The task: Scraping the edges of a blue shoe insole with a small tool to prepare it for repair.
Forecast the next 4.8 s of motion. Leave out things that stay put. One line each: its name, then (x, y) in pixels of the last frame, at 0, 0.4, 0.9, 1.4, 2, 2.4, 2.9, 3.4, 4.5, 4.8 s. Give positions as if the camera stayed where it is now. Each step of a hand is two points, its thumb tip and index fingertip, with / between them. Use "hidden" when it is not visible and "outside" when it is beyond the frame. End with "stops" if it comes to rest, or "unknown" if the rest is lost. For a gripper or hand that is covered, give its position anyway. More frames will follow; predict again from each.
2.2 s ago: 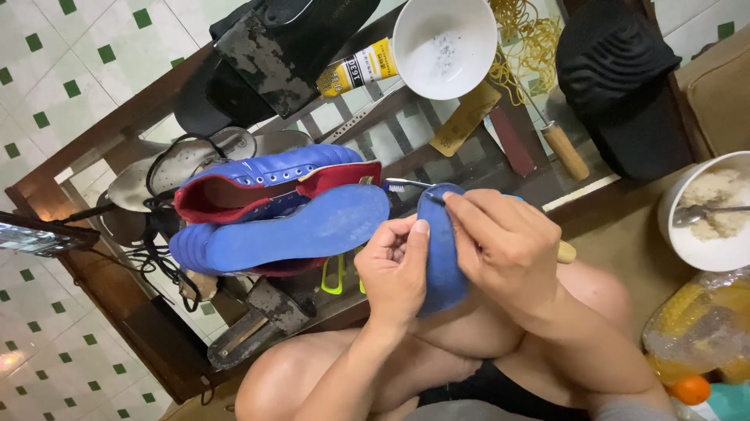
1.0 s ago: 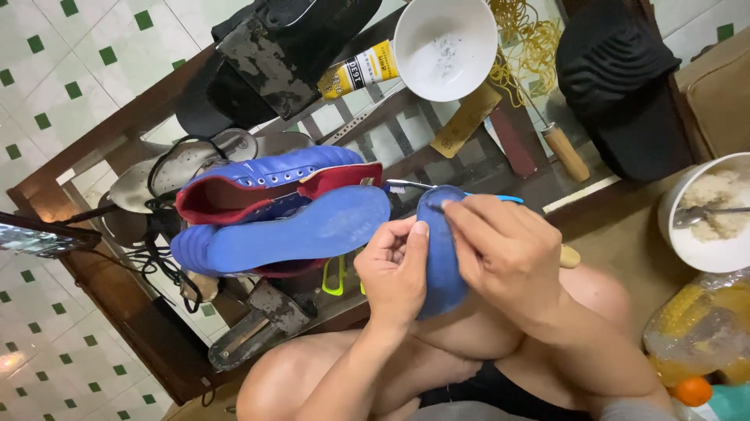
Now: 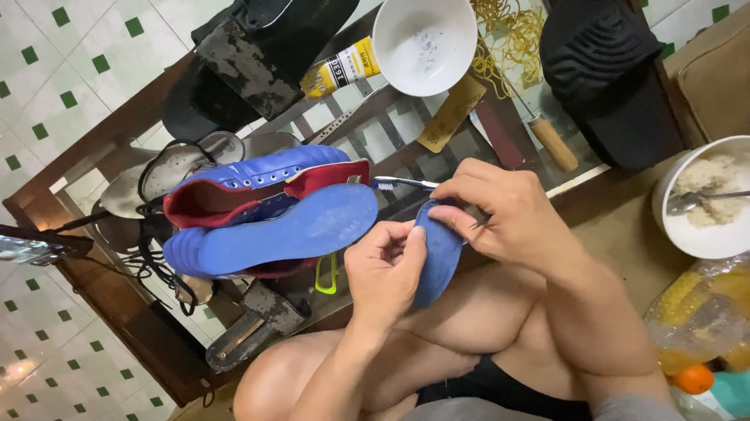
blue shoe insole: (438, 255) (431, 274) (429, 270) (429, 267) (424, 264) (423, 267) (426, 267) (418, 259) (414, 266) (414, 264)
thin metal scraping tool with wooden handle: (469, 232) (471, 220) hidden hidden (467, 194) (464, 211) (496, 165) (457, 162) (446, 213) (449, 210)
blue and white toothbrush: (436, 186) (436, 186) (436, 186) (436, 186) (436, 186) (436, 186) (436, 186) (440, 162) (437, 178) (437, 178)
left hand: (420, 230)/(422, 228) (415, 238)/(421, 237) (408, 235)/(414, 238) (407, 235)/(414, 234) (406, 233)/(412, 231) (409, 234)/(414, 234) (408, 235)/(414, 233) (398, 229)/(402, 229) (399, 238)/(404, 228) (397, 236)/(402, 227)
right hand: (434, 204)/(430, 198) (432, 199)/(444, 215) (446, 203)/(434, 181) (461, 153)/(458, 195) (418, 181)/(442, 224) (417, 221)/(415, 229) (461, 144)/(438, 187) (467, 161)/(458, 157) (472, 218)/(451, 203) (479, 217)/(461, 202)

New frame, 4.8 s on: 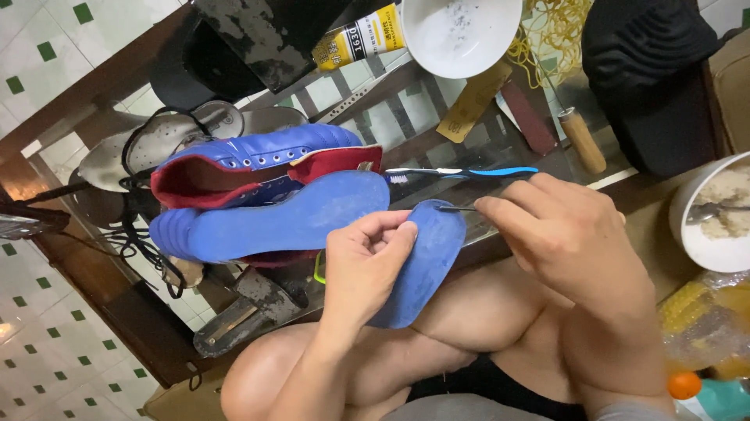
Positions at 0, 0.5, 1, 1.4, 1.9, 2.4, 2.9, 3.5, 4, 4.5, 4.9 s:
blue shoe insole: (425, 262) (421, 261) (422, 261) (423, 258) (435, 254) stops
thin metal scraping tool with wooden handle: (471, 208) (466, 205) (455, 209) (458, 206) (466, 186) (446, 210) (446, 205) (448, 202) (445, 204) stops
left hand: (410, 231)/(414, 221) (405, 229)/(408, 219) (406, 228)/(410, 221) (404, 227)/(408, 221) (413, 224)/(418, 201) (413, 226)/(412, 210) (409, 220)/(413, 214) stops
right hand: (503, 218)/(485, 200) (499, 214)/(479, 193) (488, 226)/(466, 198) (487, 217)/(467, 196) (491, 196)/(476, 177) (461, 219)/(452, 201) (464, 214)/(453, 196) (464, 212)/(451, 196) (459, 213)/(448, 196) (464, 216)/(450, 206) (463, 218)/(451, 207)

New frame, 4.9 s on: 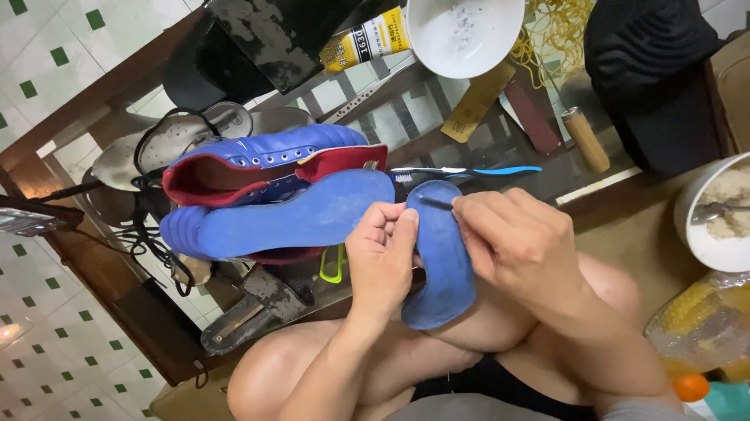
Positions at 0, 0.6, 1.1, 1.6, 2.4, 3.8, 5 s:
blue shoe insole: (444, 251) (443, 248) (443, 248) (449, 239) (474, 242) (445, 278) (401, 245)
thin metal scraping tool with wooden handle: (450, 207) (448, 207) (449, 206) (470, 179) (493, 195) (489, 256) (465, 262)
left hand: (411, 218)/(417, 216) (410, 214)/(418, 215) (410, 214)/(418, 215) (402, 209)/(410, 205) (379, 183)/(396, 209) (425, 231)/(432, 267) (361, 223)/(428, 200)
right hand: (468, 217)/(456, 206) (453, 220)/(453, 217) (457, 217)/(456, 216) (476, 190)/(466, 189) (467, 209)/(469, 225) (462, 215)/(470, 225) (455, 269)/(445, 260)

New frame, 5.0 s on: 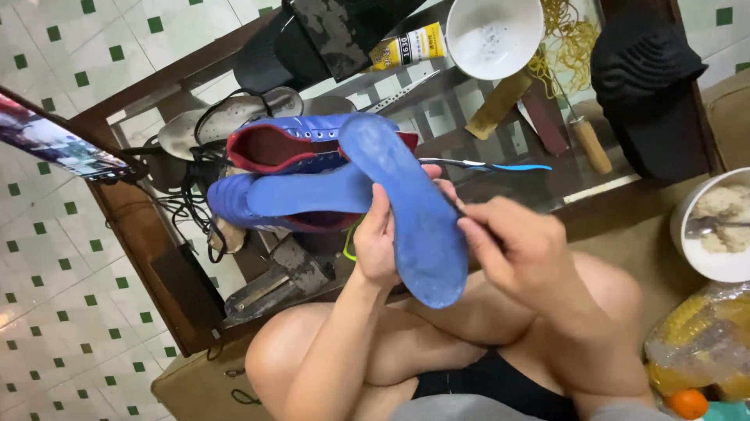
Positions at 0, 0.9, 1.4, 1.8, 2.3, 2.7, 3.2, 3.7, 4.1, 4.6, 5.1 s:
blue shoe insole: (410, 208) (408, 183) (409, 181) (410, 178) (409, 181) (413, 181) stops
thin metal scraping tool with wooden handle: (471, 219) (436, 213) (436, 210) (433, 209) (434, 209) (434, 207) (436, 213) (436, 212) stops
left hand: (373, 185)/(438, 166) (374, 175)/(442, 148) (377, 176)/(444, 147) (375, 174)/(443, 160) (377, 176)/(439, 162) (379, 179)/(444, 164) stops
right hand: (461, 224)/(452, 217) (444, 225)/(437, 205) (443, 224)/(439, 202) (440, 219)/(435, 203) (441, 224)/(435, 207) (432, 217)/(432, 205) (435, 221)/(433, 214) (436, 217)/(432, 214) (440, 209)/(437, 212) (440, 210)/(434, 217) (437, 207)/(435, 219)

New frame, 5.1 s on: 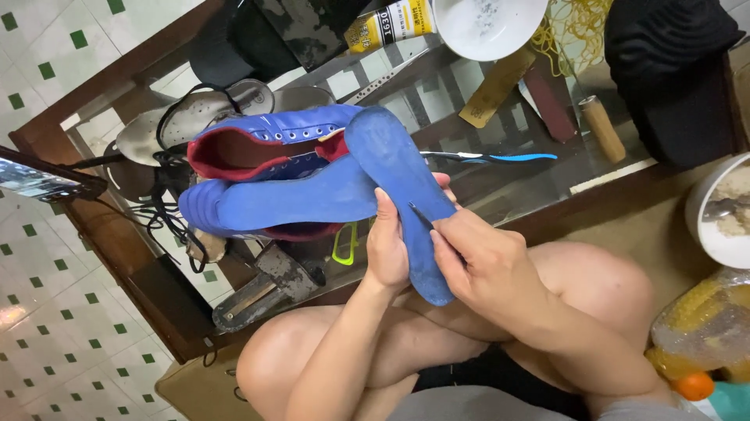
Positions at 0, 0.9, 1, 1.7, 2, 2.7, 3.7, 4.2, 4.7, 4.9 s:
right hand: (431, 230)/(429, 240) (439, 234)/(436, 248) (436, 230)/(435, 246) (435, 229)/(436, 243) (435, 231)/(436, 242) (446, 231)/(444, 242) (443, 228)/(444, 240) (444, 236)/(450, 249) (441, 233)/(444, 247) (440, 230)/(444, 251)

